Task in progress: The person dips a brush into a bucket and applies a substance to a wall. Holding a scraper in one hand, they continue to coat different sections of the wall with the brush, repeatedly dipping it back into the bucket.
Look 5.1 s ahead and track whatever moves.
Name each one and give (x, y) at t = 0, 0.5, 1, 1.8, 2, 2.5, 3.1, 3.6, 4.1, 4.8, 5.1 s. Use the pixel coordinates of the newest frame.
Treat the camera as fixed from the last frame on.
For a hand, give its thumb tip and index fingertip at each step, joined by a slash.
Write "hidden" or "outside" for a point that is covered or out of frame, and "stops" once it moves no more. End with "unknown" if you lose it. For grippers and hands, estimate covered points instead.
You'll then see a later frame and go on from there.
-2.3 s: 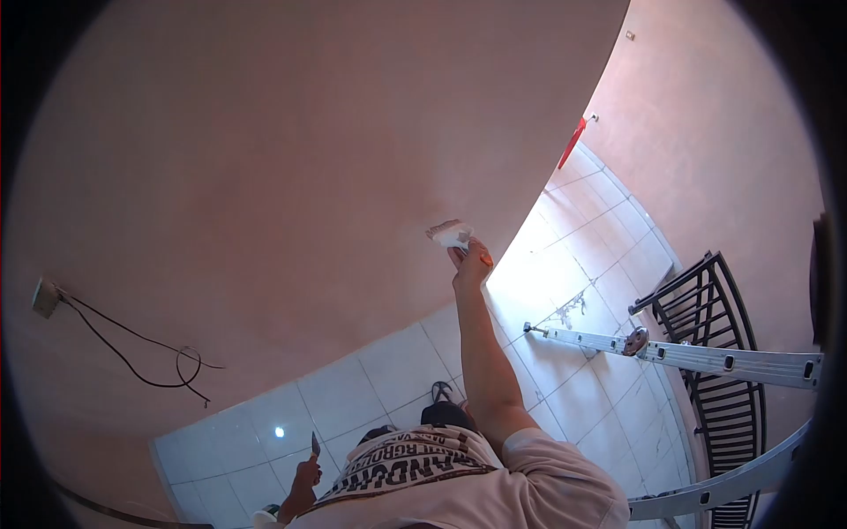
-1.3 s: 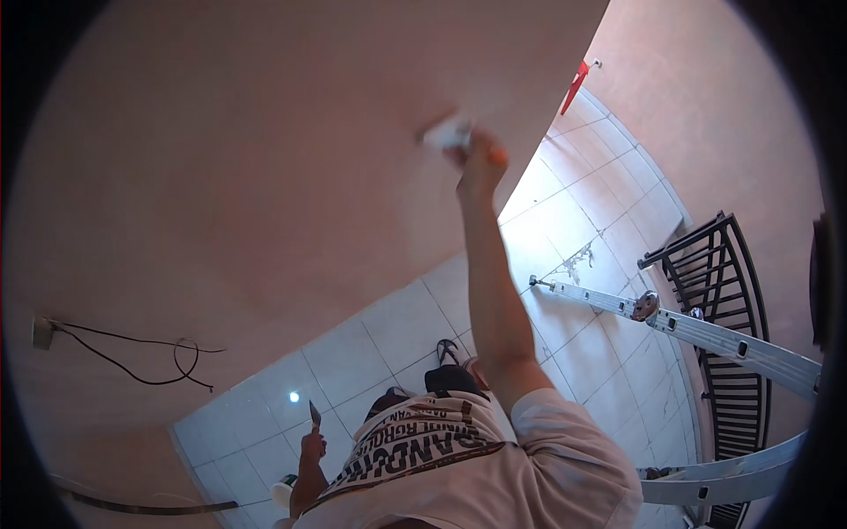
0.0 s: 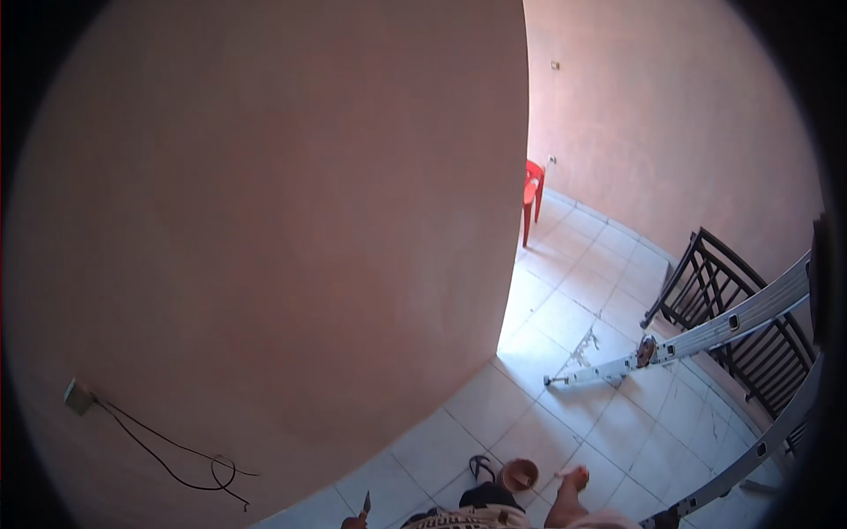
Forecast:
wide paintbrush with orange-tipped handle: (572, 472) (573, 464) (574, 455) (585, 489) (566, 481) (524, 471) (517, 468) (523, 477) (534, 469) (526, 351) (494, 286)
metal scraper with yellow handle: (365, 507) hidden hidden (452, 523) (462, 527) outside (446, 525) (448, 518) (434, 500) (381, 468) (377, 477)

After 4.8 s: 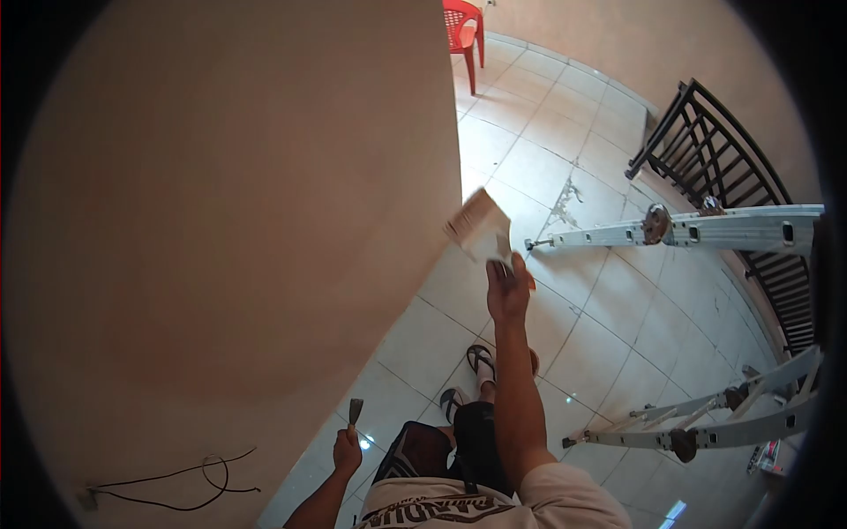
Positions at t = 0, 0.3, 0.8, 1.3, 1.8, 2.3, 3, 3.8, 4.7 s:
wide paintbrush with orange-tipped handle: (492, 242) (424, 153) (423, 207) (407, 141) (426, 223) (431, 245) (407, 112) (409, 200) (413, 213)
metal scraper with yellow handle: (355, 415) (354, 426) (370, 408) (393, 382) (404, 347) (390, 353) stops
left hand: (355, 433)/(349, 434) (357, 443)/(352, 446) (372, 426)/(368, 430) (394, 398)/(389, 400) (405, 361)/(399, 359) (394, 365)/(389, 363) stops
right hand: (519, 262)/(514, 254) (457, 171)/(450, 166) (440, 206)/(438, 206) (439, 155)/(435, 152) (439, 220)/(436, 218) (446, 247)/(444, 244) (435, 124)/(426, 113) (420, 204)/(414, 193) (416, 219)/(410, 207)

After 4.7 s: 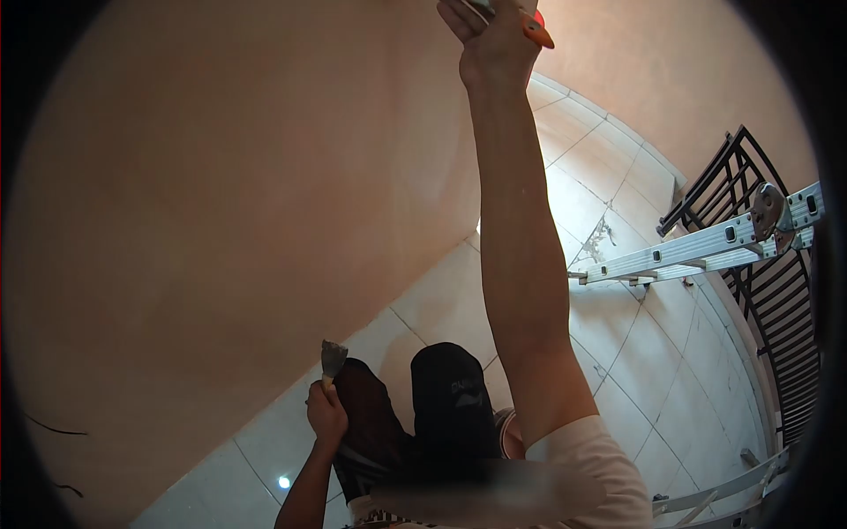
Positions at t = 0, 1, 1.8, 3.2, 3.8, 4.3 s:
wide paintbrush with orange-tipped handle: (487, 7) (428, 167) (421, 190) hidden hidden outside
metal scraper with yellow handle: (331, 364) (332, 363) (332, 365) (179, 522) (164, 528) (148, 491)
left hand: (332, 388)/(324, 385) (333, 388)/(326, 386) (333, 388)/(326, 385) outside outside outside
right hand: (494, 8)/(483, 3) (456, 163)/(453, 161) (449, 187)/(445, 183) unknown

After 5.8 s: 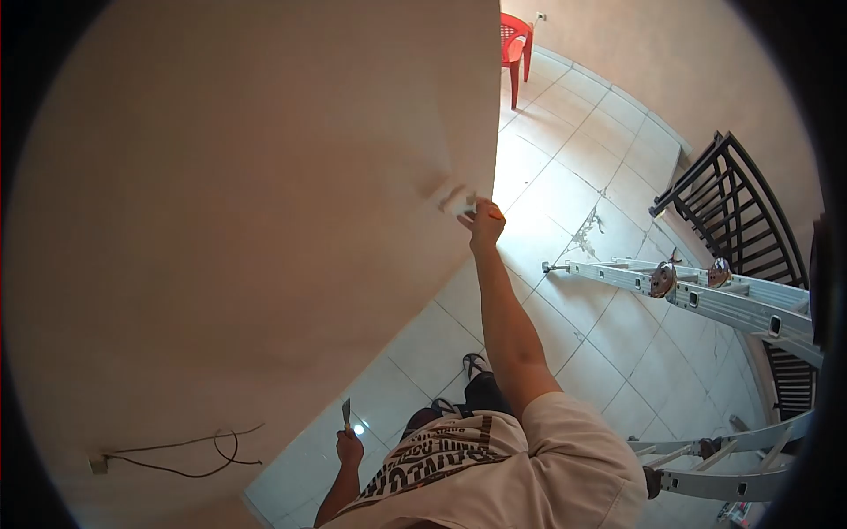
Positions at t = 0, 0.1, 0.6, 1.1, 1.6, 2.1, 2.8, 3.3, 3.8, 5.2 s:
wide paintbrush with orange-tipped handle: (462, 201) (460, 190) (455, 104) (465, 27) (465, 184) (511, 42) (500, 80) (487, 208) (485, 132) (525, 372)
metal scraper with yellow handle: (347, 415) (341, 411) (352, 405) (350, 416) (362, 400) (359, 402) (365, 396) (380, 379) (397, 370) (432, 380)
left hand: (350, 429)/(346, 434) (347, 425)/(343, 430) (357, 419)/(353, 426) (355, 429)/(350, 435) (367, 415)/(362, 421) (364, 418)/(359, 423) (368, 411)/(363, 416) (380, 396)/(375, 399) (393, 383)/(387, 386) (430, 383)/(424, 387)
right hand: (478, 193)/(474, 192) (478, 182)/(474, 182) (488, 117)/(482, 114) (507, 36)/(496, 35) (485, 180)/(482, 178) (523, 43)/(513, 37) (525, 92)/(515, 87) (494, 205)/(492, 205) (510, 139)/(504, 134) (528, 375)/(528, 376)

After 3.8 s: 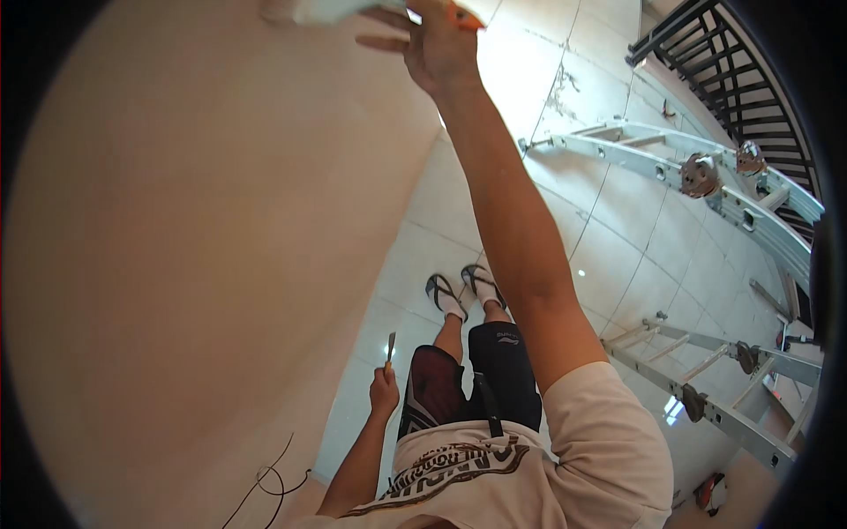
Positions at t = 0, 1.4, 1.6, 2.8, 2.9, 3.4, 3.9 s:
wide paintbrush with orange-tipped handle: (364, 4) (534, 277) (539, 285) (534, 278) (533, 279) (536, 292) (531, 300)
metal scraper with yellow handle: (390, 350) (434, 336) (433, 336) (430, 335) stops
left hand: (391, 370)/(386, 371) (433, 345)/(428, 350) (433, 344)/(428, 347) (432, 343)/(425, 346) (431, 342)/(425, 345) (427, 342)/(420, 341) (425, 341)/(418, 341)
right hand: outside (539, 280)/(538, 279) (544, 291)/(543, 291) (538, 279)/(539, 278) (538, 280)/(538, 279) (541, 301)/(542, 301) (542, 315)/(537, 311)

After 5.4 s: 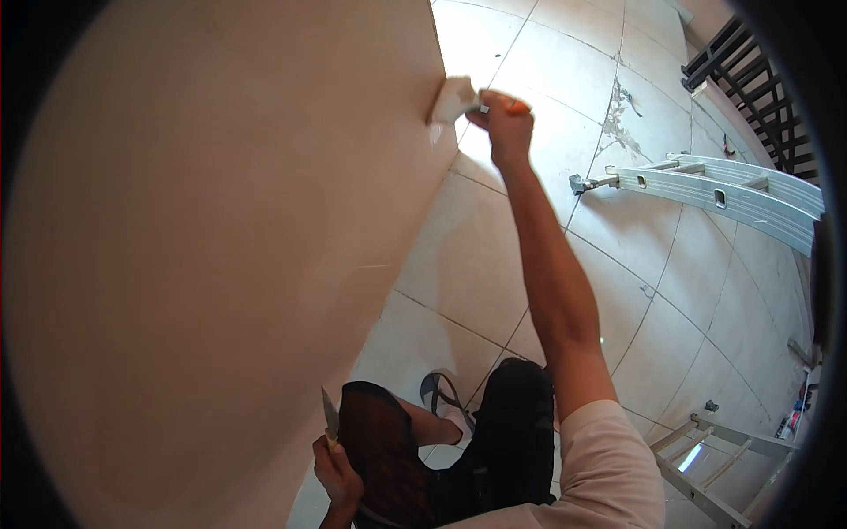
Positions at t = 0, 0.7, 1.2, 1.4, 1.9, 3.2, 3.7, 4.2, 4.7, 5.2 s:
wide paintbrush with orange-tipped handle: (467, 101) (474, 144) outside (480, 128) hidden (454, 27) hidden (472, 113) (479, 46) (485, 159)
metal scraper with yellow handle: (331, 419) (344, 395) (352, 387) (352, 388) (356, 382) (354, 383) (352, 379) (350, 378) (341, 393) (339, 401)
left hand: (336, 445)/(334, 438) (354, 416)/(348, 404) (362, 413)/(351, 398) (364, 413)/(351, 398) (369, 410)/(355, 394) (365, 410)/(355, 398) (363, 407)/(354, 395) (362, 406)/(350, 395) (358, 417)/(346, 403) (358, 420)/(350, 410)
right hand: (488, 99)/(483, 97) (493, 139)/(489, 137) outside (504, 121)/(498, 123) unknown

